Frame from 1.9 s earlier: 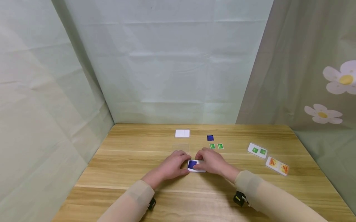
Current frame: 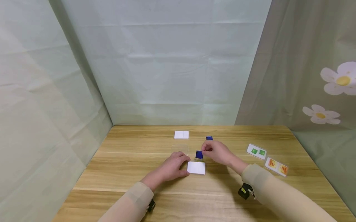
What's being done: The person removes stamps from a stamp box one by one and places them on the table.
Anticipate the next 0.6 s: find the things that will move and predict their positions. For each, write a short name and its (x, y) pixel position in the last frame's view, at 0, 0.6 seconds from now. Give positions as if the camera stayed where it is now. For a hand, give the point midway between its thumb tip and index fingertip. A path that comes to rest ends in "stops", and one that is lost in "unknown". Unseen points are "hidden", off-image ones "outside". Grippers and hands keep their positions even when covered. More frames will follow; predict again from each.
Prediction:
dark blue stamp: (199, 155) (210, 143)
right hand: (197, 153) (206, 142)

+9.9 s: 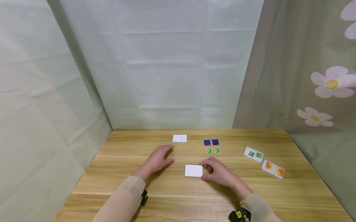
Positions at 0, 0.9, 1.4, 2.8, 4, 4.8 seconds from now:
clear plastic lid: hidden (183, 158) (188, 162) (194, 170) stops

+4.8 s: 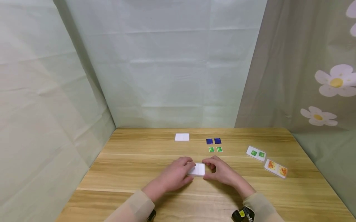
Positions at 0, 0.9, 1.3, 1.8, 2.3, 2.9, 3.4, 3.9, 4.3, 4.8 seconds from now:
white stamp box base: (196, 170) (196, 169) (195, 169) (191, 163) (184, 156) (181, 149) stops
clear plastic lid: (196, 168) (196, 168) (195, 167) (191, 162) (184, 154) (181, 147) stops
left hand: (188, 172) (187, 182) (186, 182) (181, 176) (176, 167) (172, 158) (173, 155) (176, 156) (186, 159) (202, 161)
right hand: (197, 170) (198, 179) (197, 184) (192, 176) (184, 168) (180, 160) (179, 157) (186, 158) (201, 162) (220, 162)

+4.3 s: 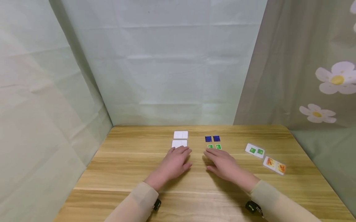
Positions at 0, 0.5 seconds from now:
left hand: (186, 157) (201, 159)
right hand: (200, 160) (219, 161)

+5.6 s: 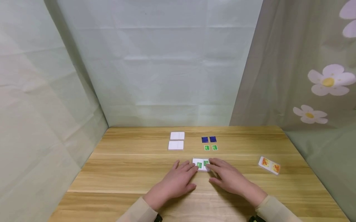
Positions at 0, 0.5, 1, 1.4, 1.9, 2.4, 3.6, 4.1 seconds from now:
left hand: (191, 177) (190, 179) (189, 182) (189, 177) (190, 171) (192, 169) (195, 169) (195, 170)

